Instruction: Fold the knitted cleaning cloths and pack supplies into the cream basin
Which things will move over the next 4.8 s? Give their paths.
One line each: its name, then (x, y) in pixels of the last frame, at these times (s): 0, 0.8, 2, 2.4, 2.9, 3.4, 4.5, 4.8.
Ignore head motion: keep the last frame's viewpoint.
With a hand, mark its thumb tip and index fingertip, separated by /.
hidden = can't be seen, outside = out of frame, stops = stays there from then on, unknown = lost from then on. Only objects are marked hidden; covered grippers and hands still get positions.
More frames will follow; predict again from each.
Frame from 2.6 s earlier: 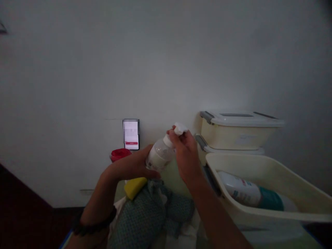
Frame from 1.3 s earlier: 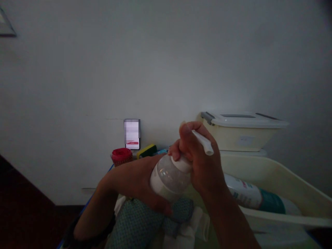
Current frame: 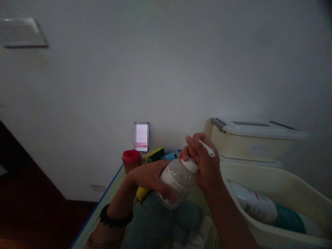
clear pump bottle: (179, 179) (182, 154) (189, 161) (202, 159) (201, 164) (212, 170) (282, 187) (276, 198)
left hand: (178, 203)/(185, 180) (187, 195)/(187, 163) (177, 195)/(187, 183) (201, 202)/(198, 173) (198, 201)/(199, 167) (208, 206)/(205, 170) (242, 183)/(238, 170) (229, 175)/(230, 167)
right hand: (188, 137)/(195, 143) (192, 137)/(196, 142) (187, 141)/(196, 143) (193, 139)/(203, 142) (193, 137)/(203, 141) (203, 136)/(214, 142) (276, 217)/(255, 173) (274, 215)/(259, 201)

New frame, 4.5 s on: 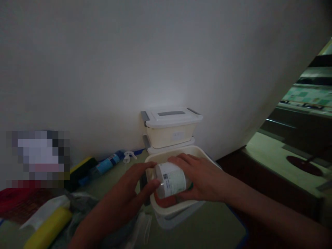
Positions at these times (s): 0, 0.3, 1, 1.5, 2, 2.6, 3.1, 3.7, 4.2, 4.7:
clear pump bottle: (174, 179) (175, 188) (176, 192) stops
white and teal spray can: (181, 184) (181, 184) (181, 184) (181, 184) (171, 174) (182, 176) (180, 171) (180, 170) (179, 171) (176, 171)
left hand: (154, 182)/(156, 166) (153, 172)/(156, 162) (154, 175)/(158, 164) (154, 176)/(159, 165) (154, 176)/(160, 166) (154, 176)/(160, 167) (155, 178)/(162, 168) (158, 177)/(165, 169) (157, 174)/(160, 164) (153, 171)/(154, 161)
right hand: (176, 200)/(168, 164) (176, 199)/(174, 184) (191, 186)/(180, 178) (194, 195)/(181, 184) (185, 194)/(178, 184) (205, 182)/(199, 179) (202, 174)/(187, 164) (195, 169)/(187, 161) (187, 173)/(191, 162) (183, 175)/(184, 166)

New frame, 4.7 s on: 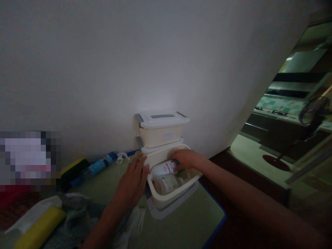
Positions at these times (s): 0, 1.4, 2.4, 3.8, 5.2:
left hand: (147, 167)/(148, 159) (148, 205)/(157, 188) (147, 204)/(156, 188) (148, 204)/(156, 186) (146, 202)/(153, 182)
right hand: (174, 171)/(175, 163) (183, 174)/(171, 162) (179, 183)/(173, 177) (184, 168)/(177, 164) (177, 175)/(170, 169)

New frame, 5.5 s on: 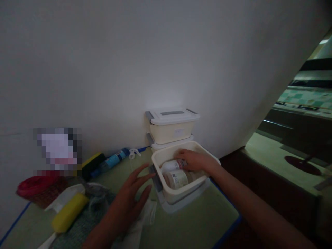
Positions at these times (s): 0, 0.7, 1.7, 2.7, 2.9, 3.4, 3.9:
white and teal spray can: (176, 166) (162, 167) stops
white trigger sprayer head with tube: (134, 153) (134, 153) (134, 155) (96, 156) (79, 153) (65, 156) (95, 178)
left hand: (149, 188)/(155, 176) (104, 185)/(108, 190) (119, 185)/(117, 187) (95, 170)/(92, 148) (85, 169)/(63, 136) (50, 153)/(47, 145) (102, 180)/(107, 157)
right hand: (183, 168)/(175, 160) (128, 181)/(130, 167) (127, 172)/(129, 167) (112, 154)/(113, 167) (109, 152)/(110, 163) (116, 155)/(119, 164) (125, 133)/(128, 147)

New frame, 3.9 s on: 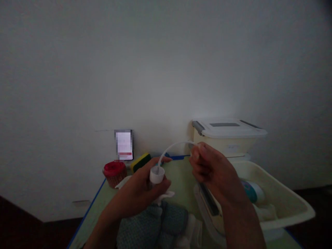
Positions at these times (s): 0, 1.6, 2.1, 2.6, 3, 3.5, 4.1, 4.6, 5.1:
white trigger sprayer head with tube: (157, 177) (158, 175) (158, 174) (156, 171) (156, 170) (153, 170) (154, 173) (153, 172) (152, 175)
left hand: (169, 183)/(170, 162) (168, 185)/(161, 191) (167, 184)/(164, 183) unknown
right hand: (198, 145)/(198, 159) (195, 151)/(188, 159) (183, 156)/(184, 160) (176, 157)/(166, 165) (174, 158)/(174, 156) (177, 162)/(172, 159) (174, 167)/(178, 166) (169, 177)/(173, 178) (169, 177)/(175, 179)

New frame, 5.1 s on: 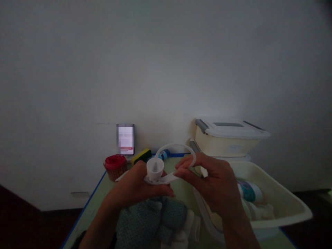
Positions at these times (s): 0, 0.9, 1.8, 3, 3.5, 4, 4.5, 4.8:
white trigger sprayer head with tube: (155, 170) (153, 170) (152, 173) (156, 166) (161, 170) (160, 168) (161, 161) (161, 154)
left hand: (170, 193)/(162, 183) (172, 199)/(166, 189) (169, 194)/(165, 185) (170, 183)/(160, 181) (174, 189)/(161, 185) (175, 186)/(164, 182) (172, 172)/(166, 163) (165, 162)/(166, 158)
right hand: (175, 172)/(181, 174) (175, 175)/(178, 175) (178, 174)/(175, 170) (174, 170)/(174, 170) (179, 173)/(179, 176) (184, 163)/(182, 165) (179, 159)/(176, 156) (179, 160)/(176, 157)

